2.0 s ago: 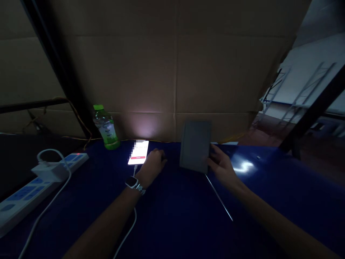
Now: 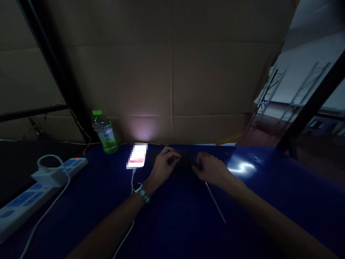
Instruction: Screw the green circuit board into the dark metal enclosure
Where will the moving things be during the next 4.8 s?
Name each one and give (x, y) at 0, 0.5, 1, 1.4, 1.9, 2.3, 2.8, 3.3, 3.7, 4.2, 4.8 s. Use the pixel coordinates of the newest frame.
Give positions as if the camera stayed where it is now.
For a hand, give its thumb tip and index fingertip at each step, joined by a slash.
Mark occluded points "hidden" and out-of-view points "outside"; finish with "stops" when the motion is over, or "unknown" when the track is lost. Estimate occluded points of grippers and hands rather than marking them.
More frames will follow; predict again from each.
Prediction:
blue-handled screwdriver: (206, 184) (199, 174) (194, 134) (194, 132) (194, 133) (193, 134) (194, 132) (191, 134) (193, 132) (192, 132) (187, 134)
left hand: (178, 158)/(181, 158) (181, 160)/(185, 159) (181, 163)/(184, 157) (181, 164)/(184, 158) (182, 164)/(185, 159) (182, 164)/(185, 160) (183, 165)/(183, 162) (182, 166)/(183, 166) (182, 165)/(183, 162) (187, 158)/(187, 160) (186, 159)/(188, 159)
right hand: (195, 169)/(196, 166) (196, 171)/(199, 173) (190, 137)/(193, 141) (189, 138)/(191, 142) (189, 139)/(190, 143) (189, 140)/(190, 142) (190, 138)/(192, 140) (188, 140)/(190, 143) (186, 140)/(189, 144) (184, 142)/(187, 146) (185, 143)/(183, 146)

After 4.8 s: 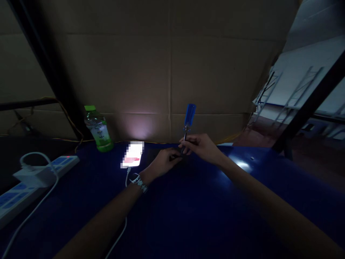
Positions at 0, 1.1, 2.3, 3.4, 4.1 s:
right hand: (182, 142)/(180, 146) (182, 143)/(180, 143) (181, 144)/(183, 148) (181, 142)/(184, 144) (182, 142)/(188, 145)

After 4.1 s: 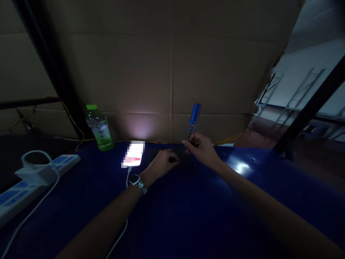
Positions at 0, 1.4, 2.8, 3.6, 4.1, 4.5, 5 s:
dark metal enclosure with green circuit board: (171, 159) (172, 160) (176, 176) stops
blue-handled screwdriver: (190, 132) (206, 151) (204, 157) (203, 156) (199, 138) (191, 129) (191, 130)
left hand: (179, 162)/(181, 163) (179, 166)/(184, 166) (187, 169)/(172, 159) (186, 167)/(183, 161) (188, 169)/(183, 151) stops
right hand: (183, 142)/(189, 145) (199, 153)/(202, 156) (199, 155)/(200, 157) (198, 154)/(199, 155) (195, 139)/(195, 134) (187, 134)/(184, 127) (186, 136)/(183, 129)

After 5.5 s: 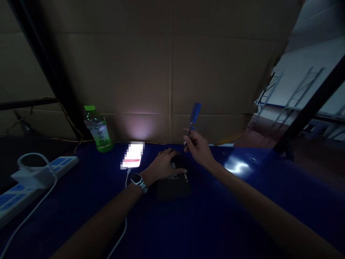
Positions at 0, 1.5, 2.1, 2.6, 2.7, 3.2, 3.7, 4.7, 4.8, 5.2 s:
left hand: (187, 173)/(182, 156) (184, 152)/(185, 154) (187, 152)/(186, 153) (185, 151)/(185, 153) stops
right hand: (185, 137)/(182, 130) (183, 139)/(180, 139) (185, 136)/(184, 139) (181, 137)/(183, 141) (182, 137)/(182, 141) (182, 139)/(182, 142) (182, 139)/(184, 143) (182, 140)/(183, 144) (182, 140)/(181, 142) (181, 141)/(183, 144)

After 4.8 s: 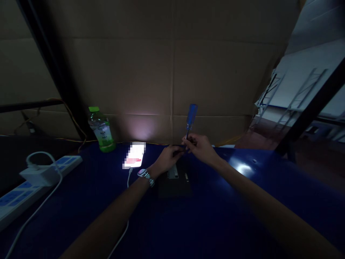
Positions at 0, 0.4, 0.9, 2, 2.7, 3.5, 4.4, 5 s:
blue-handled screwdriver: (188, 131) (187, 130) (187, 130) (207, 149) (203, 152) (200, 155) (196, 171) (193, 164)
left hand: (184, 153)/(187, 154) (184, 152)/(186, 153) (181, 152)/(184, 149) (181, 159)/(182, 162) (174, 160)/(177, 159) (173, 156)/(176, 156) (158, 160)/(161, 161) (178, 162)/(171, 153)
right hand: (183, 141)/(182, 142) (182, 141)/(184, 145) (184, 142)/(184, 147) (198, 152)/(198, 154) (195, 154)/(196, 156) (194, 156)/(194, 158) (196, 170)/(198, 175) (188, 170)/(190, 172)

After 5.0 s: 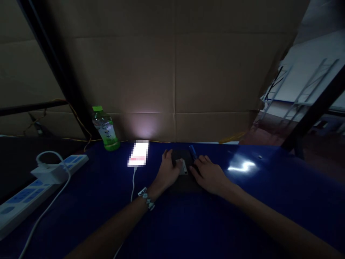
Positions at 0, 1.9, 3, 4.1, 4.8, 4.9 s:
dark metal enclosure with green circuit board: (184, 170) (182, 164) (190, 186) stops
dark metal enclosure cover: hidden (196, 161) (174, 145) (178, 148) (183, 147) (183, 147)
blue-handled screwdriver: (197, 161) (197, 161) (197, 161) (197, 161) (209, 165) (203, 152)
left hand: (182, 160)/(175, 150) (173, 145)/(175, 144) (179, 173)/(177, 163) (183, 166)/(177, 158) (187, 148)/(187, 150) (182, 149)/(185, 151)
right hand: (192, 167)/(194, 170) (203, 150)/(198, 155) (177, 152)/(173, 148) (191, 149)/(186, 145) (202, 161)/(208, 167) (199, 149)/(201, 154)

